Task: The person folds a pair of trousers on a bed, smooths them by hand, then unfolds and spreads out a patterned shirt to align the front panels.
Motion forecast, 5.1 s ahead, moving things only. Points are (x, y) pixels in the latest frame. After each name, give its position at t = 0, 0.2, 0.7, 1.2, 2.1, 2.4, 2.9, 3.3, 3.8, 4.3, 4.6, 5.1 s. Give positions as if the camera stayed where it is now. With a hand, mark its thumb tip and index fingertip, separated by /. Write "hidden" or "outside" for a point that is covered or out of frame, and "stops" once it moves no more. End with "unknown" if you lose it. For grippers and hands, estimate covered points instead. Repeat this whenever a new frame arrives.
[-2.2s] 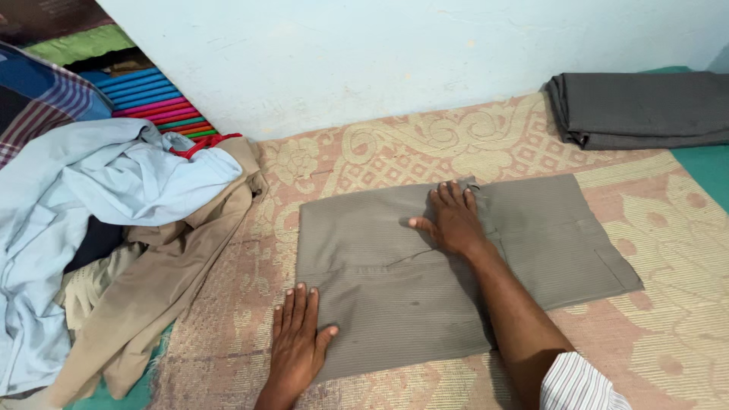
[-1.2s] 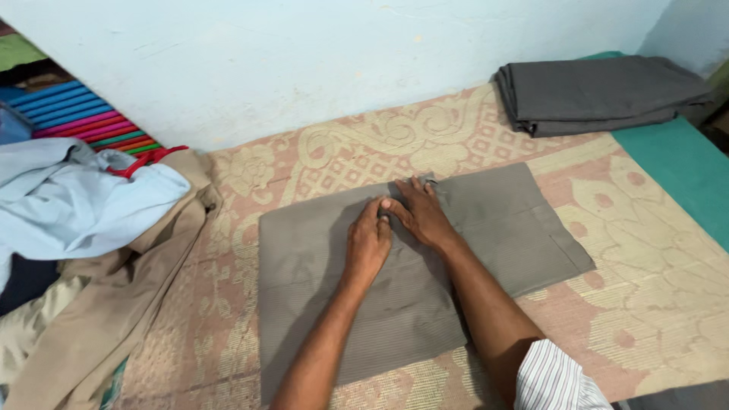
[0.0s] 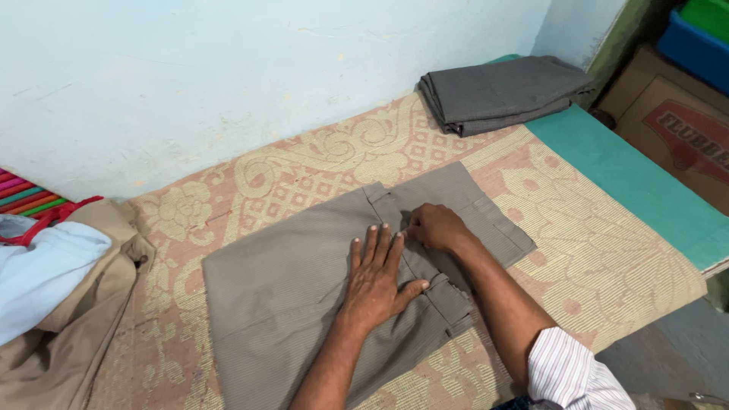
grey-brown trousers: (353, 285) (355, 283) (350, 286) (340, 290) (331, 308) (329, 312) (328, 310) (324, 314) (315, 314) (326, 308) (337, 301) (344, 297)
left hand: (427, 287)/(396, 235) (434, 311)/(405, 243) (437, 322)/(406, 244) (435, 323)/(408, 243) (426, 337)/(411, 284) (355, 279)/(338, 277) (367, 276)/(348, 237) (369, 270)/(348, 236) (402, 331)/(370, 250) (328, 276)/(312, 252) (290, 260)/(257, 243) (243, 263)/(222, 247)
right hand: (406, 233)/(414, 233) (412, 232)/(421, 225) (451, 201)/(475, 182) (425, 231)/(419, 199) (365, 278)/(358, 228) (361, 284)/(357, 228) (405, 353)/(361, 268) (427, 362)/(418, 281) (323, 251)/(328, 221) (338, 257)/(327, 233) (333, 279)/(333, 229) (334, 279)/(334, 229)

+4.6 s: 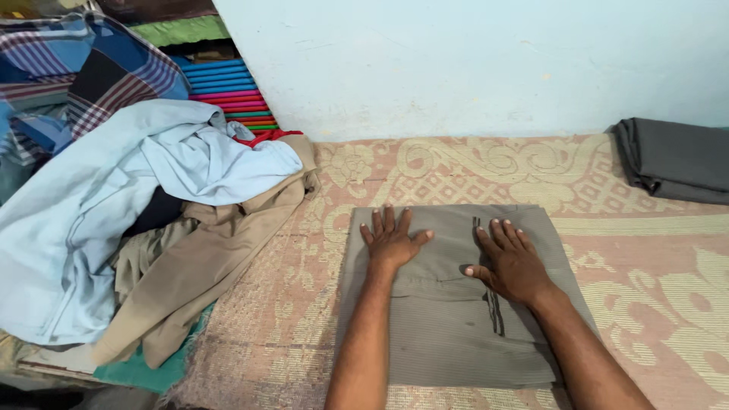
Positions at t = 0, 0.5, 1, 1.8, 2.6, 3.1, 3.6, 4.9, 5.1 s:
left hand: (433, 235)/(407, 209) (389, 220)/(374, 201) (373, 367)/(354, 315) (379, 211)/(360, 192) (433, 323)/(409, 274) (416, 267)/(394, 238) (376, 241)/(366, 210) (379, 358)/(352, 309) (446, 314)/(426, 266)
right hand: (463, 270)/(480, 227) (464, 270)/(481, 227) (465, 271)/(481, 229) (467, 275)/(485, 230) (467, 274)/(485, 230) (466, 273)/(483, 228) (468, 271)/(484, 228) (459, 281)/(478, 232) (454, 315)/(459, 244)

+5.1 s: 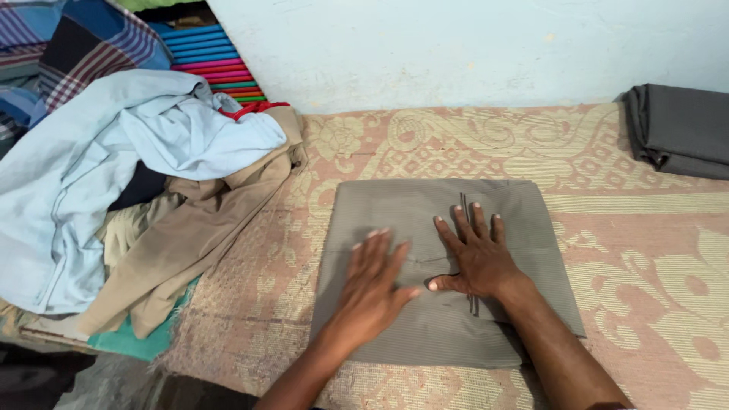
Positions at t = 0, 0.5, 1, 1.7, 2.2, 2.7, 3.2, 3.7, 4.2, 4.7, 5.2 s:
left hand: (418, 291)/(401, 243) (345, 253)/(313, 234) (389, 224)/(366, 199) (384, 187)/(358, 170) (492, 208)/(485, 182) (374, 184)/(357, 162) (481, 351)/(463, 283) (366, 305)/(336, 271) (378, 223)/(350, 202) (368, 196)/(342, 179) (341, 312)/(305, 278)
right hand: (430, 291)/(440, 221) (425, 292)/(437, 223) (424, 294)/(443, 220) (423, 296)/(444, 218) (424, 289)/(450, 220) (429, 291)/(450, 219) (435, 253)/(446, 216) (425, 268)/(445, 214) (426, 287)/(437, 216) (429, 289)/(438, 217) (428, 263)/(441, 218)

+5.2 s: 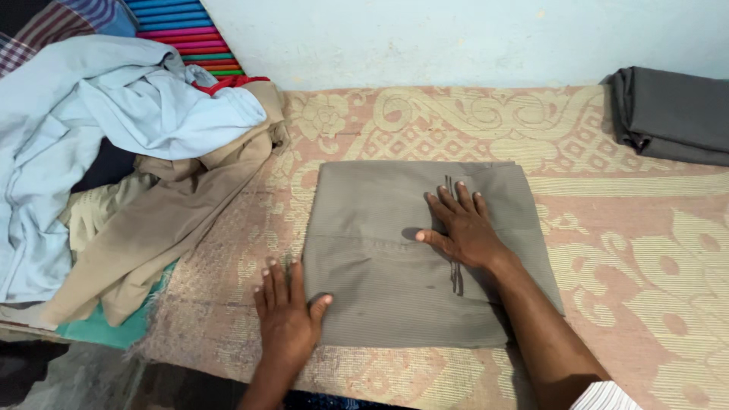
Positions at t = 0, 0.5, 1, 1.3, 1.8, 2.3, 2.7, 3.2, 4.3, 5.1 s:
grey-brown trousers: (427, 251) (431, 255) (434, 255) (426, 259) (486, 250) (492, 251) (494, 251) (484, 244) (478, 257) (481, 251)
left hand: (329, 292)/(292, 259) (453, 394)/(439, 331) (329, 239)/(319, 241) (324, 230)/(314, 236) (545, 230)/(540, 231) (482, 232)/(478, 207) (509, 272)/(499, 227) (529, 353)/(565, 335) (529, 358)/(553, 352) (495, 232)/(480, 194)
right hand: (417, 242)/(430, 196) (419, 247)/(434, 198) (420, 287)/(432, 222) (466, 234)/(485, 204) (519, 181)/(496, 209) (524, 201)/(530, 211) (523, 201)/(530, 214) (525, 204)/(534, 217) (519, 181)/(535, 191) (528, 171)/(534, 176)

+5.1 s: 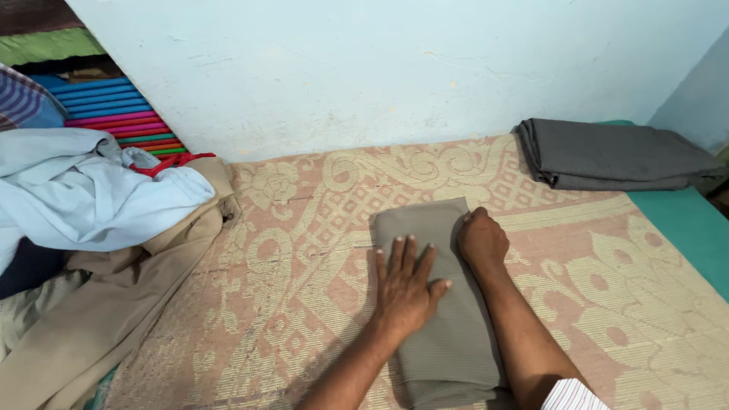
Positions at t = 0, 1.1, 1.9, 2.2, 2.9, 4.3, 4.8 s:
grey-brown trousers: (442, 298) (465, 307) (585, 123) (650, 126) (627, 134) hidden hidden
cream patterned shirt: (34, 305) hidden hidden hidden hidden (20, 312) outside
left hand: (450, 279)/(430, 246) (397, 271)/(398, 263) (367, 262)/(370, 256) (370, 262)/(372, 257) (365, 263)/(367, 257) (26, 329)/(26, 336) outside
right hand: (467, 217)/(474, 220) (468, 262)/(501, 265) (627, 114)/(618, 118) (656, 132)/(677, 132) (653, 161)/(682, 144) (360, 352)/(344, 297) (360, 355)/(345, 300)

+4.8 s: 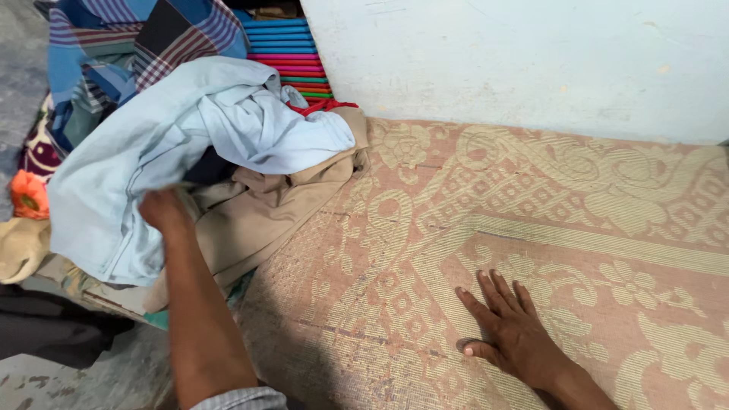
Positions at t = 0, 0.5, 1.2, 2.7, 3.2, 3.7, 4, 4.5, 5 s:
cream patterned shirt: (185, 199) (398, 149) (617, 342) (512, 292) (540, 268) (515, 262) (481, 272) (450, 291) (666, 270)
left hand: (163, 177)/(164, 184) (439, 127)/(427, 101) (394, 264)/(387, 232) (377, 198)/(384, 196) (377, 200)/(378, 183) (306, 196)/(316, 186) (291, 196)/(297, 207) (289, 143)/(301, 127) (552, 187)/(555, 163)
right hand: (463, 350)/(460, 290) (464, 337)/(475, 273) (700, 255)/(639, 230) (572, 310)/(578, 292) outside (553, 337)/(571, 268) (587, 319)/(578, 302) outside outside/(696, 270)

